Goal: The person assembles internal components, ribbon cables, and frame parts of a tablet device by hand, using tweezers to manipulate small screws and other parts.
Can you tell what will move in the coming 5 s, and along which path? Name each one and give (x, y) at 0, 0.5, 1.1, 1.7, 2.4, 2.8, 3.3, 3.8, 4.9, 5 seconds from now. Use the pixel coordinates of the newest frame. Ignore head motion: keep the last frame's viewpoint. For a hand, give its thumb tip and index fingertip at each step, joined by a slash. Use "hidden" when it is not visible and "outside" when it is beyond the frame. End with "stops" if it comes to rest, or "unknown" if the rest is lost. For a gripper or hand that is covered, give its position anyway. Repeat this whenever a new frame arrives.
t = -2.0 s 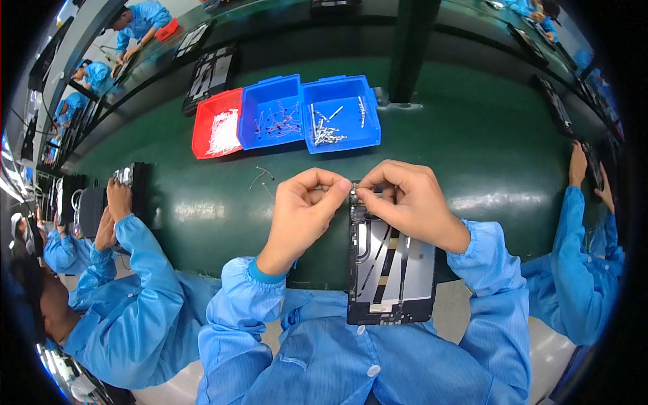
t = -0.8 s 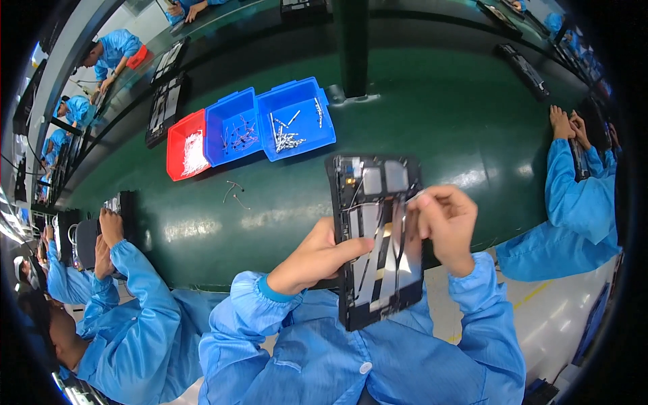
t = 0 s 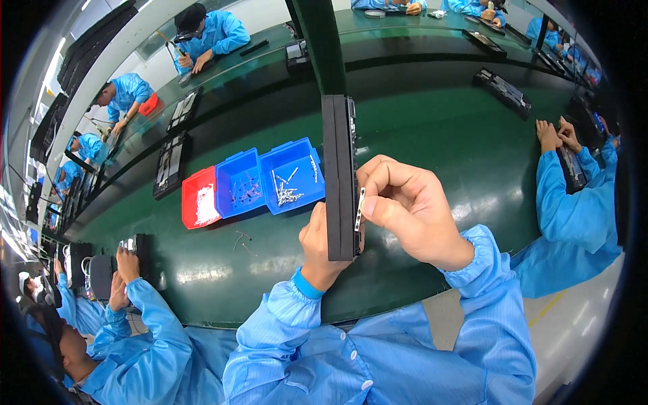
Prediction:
open tablet assembly on black foam pad: (341, 177) (344, 177) (347, 180) (350, 183) (349, 182) (351, 182) (403, 202) (385, 103) (293, 127) (293, 127)
open tablet assembly on black foam pad: (503, 92) (503, 92) (503, 92) (503, 92) (503, 92) (503, 92) (503, 92) (503, 92) (454, 78) (452, 74)
small silver button strip: (359, 209) (360, 212) (363, 216) (366, 220) (366, 217) (365, 218) hidden hidden hidden hidden
left hand: (357, 217)/(352, 203) (358, 220)/(350, 200) (357, 222)/(349, 196) (363, 220)/(350, 195) (358, 218)/(340, 185) (362, 225)/(343, 192) (410, 207)/(405, 211) (378, 233)/(374, 222) (406, 242)/(406, 224) (414, 242)/(413, 225)
right hand: (365, 206)/(367, 207) (364, 212)/(368, 211) (368, 215)/(371, 217) (372, 203)/(367, 204) (369, 223)/(370, 183) (365, 241)/(372, 171) (477, 247)/(461, 237) (408, 121)/(402, 124) (477, 99)/(486, 106) (481, 92)/(481, 94)

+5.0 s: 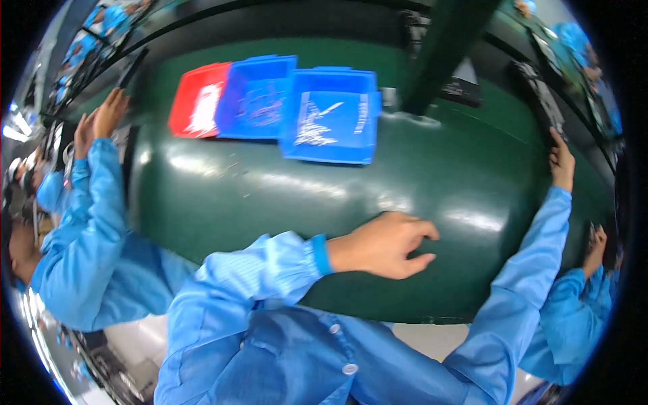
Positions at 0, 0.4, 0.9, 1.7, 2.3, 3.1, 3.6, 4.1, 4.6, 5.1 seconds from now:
open tablet assembly on black foam pad: (540, 96) (515, 105) (461, 215) (383, 262) (357, 274) stops
thin wire with small component: (234, 170) (234, 170) (233, 163) (354, 251) (307, 260) (312, 254) (321, 237) (325, 239) stops
left hand: (427, 259)/(434, 239) (345, 230)/(348, 222) (238, 179)/(243, 170) (348, 246)/(353, 241) (301, 256)/(304, 249) (309, 247)/(307, 239) (315, 233)/(315, 229) (316, 233)/(313, 233) stops
right hand: (554, 132)/(552, 133) (527, 128)/(518, 126) (454, 277)/(420, 295) (437, 202)/(446, 186) (305, 282)/(306, 247) (326, 266)/(332, 260) (334, 244)/(337, 239) (332, 249)/(341, 244) stops

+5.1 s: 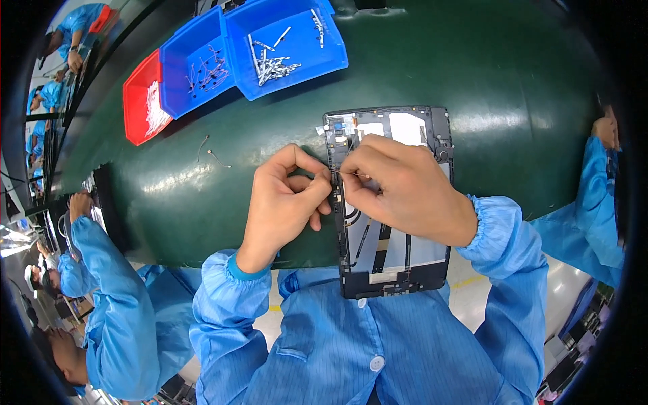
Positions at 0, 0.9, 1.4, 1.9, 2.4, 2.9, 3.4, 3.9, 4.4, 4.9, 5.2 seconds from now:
open tablet assembly on black foam pad: (391, 205) (391, 205) (391, 205) (391, 205) (391, 205) (391, 205) (391, 205) (419, 170) (378, 27) (378, 31) (381, 35)
small silver button strip: hidden hidden hidden (315, 126) (321, 142) (389, 76) (424, 170) (507, 135) (497, 92) (482, 92) (480, 100)
left hand: (329, 177)/(320, 176) (341, 172)/(331, 160) (312, 133)/(308, 132) (301, 130)/(310, 131) (305, 143)/(312, 144) (162, 109)/(174, 107) (324, 232)/(313, 186) (418, 197)/(422, 187) (417, 105)/(409, 74) (403, 112)/(395, 73) (401, 112)/(396, 73)
right hand: (354, 187)/(362, 177) (287, 35)/(284, 30) (287, 25)/(289, 21) (343, 139)/(339, 128) (334, 143)/(337, 141) (394, 86)/(392, 86) (431, 165)/(434, 162) (517, 129)/(512, 134) (511, 88)/(504, 82) (497, 82)/(490, 85) (492, 92)/(490, 93)

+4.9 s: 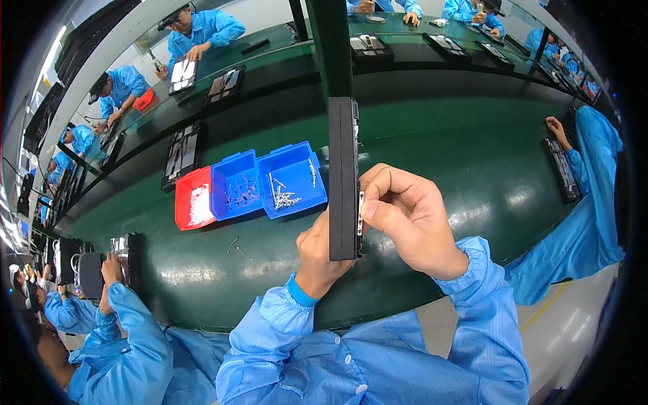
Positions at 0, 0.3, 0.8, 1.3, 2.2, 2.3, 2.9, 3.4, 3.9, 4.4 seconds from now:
open tablet assembly on black foam pad: (344, 178) (346, 180) (349, 183) (351, 183) (350, 181) (348, 180) (351, 179) (350, 179) (401, 218) (418, 116)
left hand: (359, 226)/(350, 205) (358, 226)/(351, 204) (362, 227)/(349, 198) (363, 227)/(349, 196) (360, 227)/(345, 191) (361, 227)/(345, 190) (358, 228)/(345, 191) (359, 230)/(337, 187) (378, 246)/(371, 225) (232, 242)/(230, 236)
right hand: (365, 208)/(365, 209) (366, 211)/(366, 212) (371, 214)/(370, 214) (371, 204)/(370, 201) (368, 226)/(372, 186) (367, 229)/(371, 188) (369, 219)/(368, 180) (391, 217)/(390, 157) (487, 245)/(468, 233) (452, 127)/(447, 133)

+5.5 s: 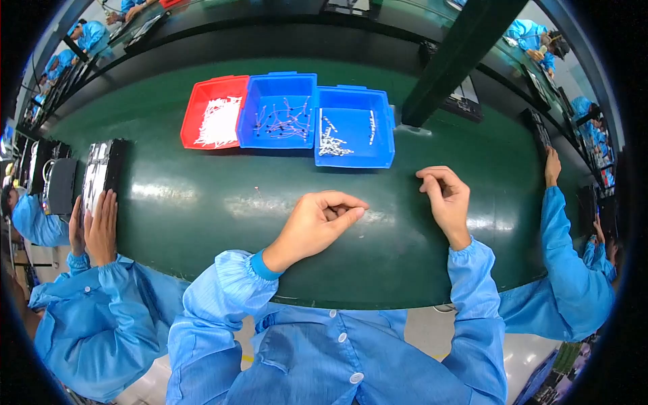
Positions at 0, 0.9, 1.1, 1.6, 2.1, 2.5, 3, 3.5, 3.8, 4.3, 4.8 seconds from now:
open tablet assembly on black foam pad: (537, 132) (537, 132) (537, 132) (537, 132) (537, 132) (537, 132) (537, 132) (537, 132) (537, 132) (523, 120) (512, 106)
thin wire with small component: (368, 209) (378, 218) (379, 220) (381, 218) (383, 215) (386, 210) (379, 218) (383, 211) (377, 219) (394, 236) (400, 237)
left hand: (361, 214)/(363, 206) (362, 222)/(368, 210) (362, 226)/(369, 213) (364, 223)/(372, 210) (362, 219)/(365, 211) (360, 216)/(363, 205) (360, 219)/(368, 212) (350, 206)/(355, 200) (355, 217)/(358, 210) (374, 234)/(376, 226) (380, 235)/(381, 228)
right hand: (428, 176)/(422, 175) (375, 225)/(379, 215) (376, 225)/(380, 219) (378, 227)/(379, 220) (384, 223)/(381, 218) (395, 217)/(391, 215) (378, 226)/(383, 219) (393, 219)/(401, 215) (498, 164)/(503, 159) (534, 149)/(542, 156) (524, 125)/(522, 133)

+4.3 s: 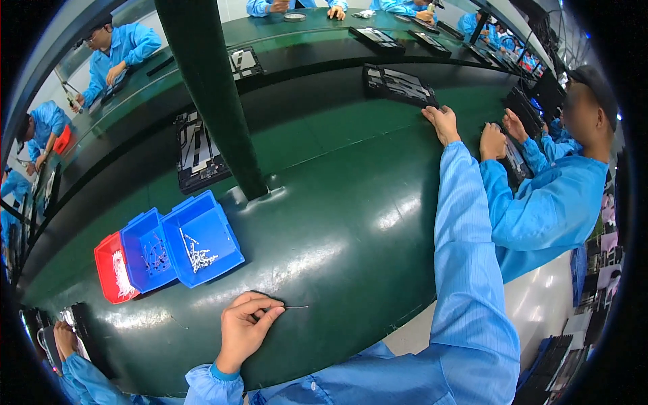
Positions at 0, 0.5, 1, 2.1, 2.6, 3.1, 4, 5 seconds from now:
open tablet assembly on black foam pad: (400, 86) (376, 85) (331, 225) (303, 332) stops
thin wire with small component: (294, 307) (299, 306) (286, 300) (253, 325) (254, 329) (257, 315) stops
left hand: (279, 310)/(278, 303) (284, 309)/(283, 303) (271, 304)/(269, 296) (246, 331)/(241, 325) (247, 331)/(243, 326) (250, 319)/(250, 311) stops
right hand: (427, 106)/(441, 104) (400, 93)/(403, 102) (340, 278)/(327, 302) (292, 311)/(287, 283) (266, 335)/(263, 328) (269, 320)/(270, 316) (269, 320)/(268, 316) unknown

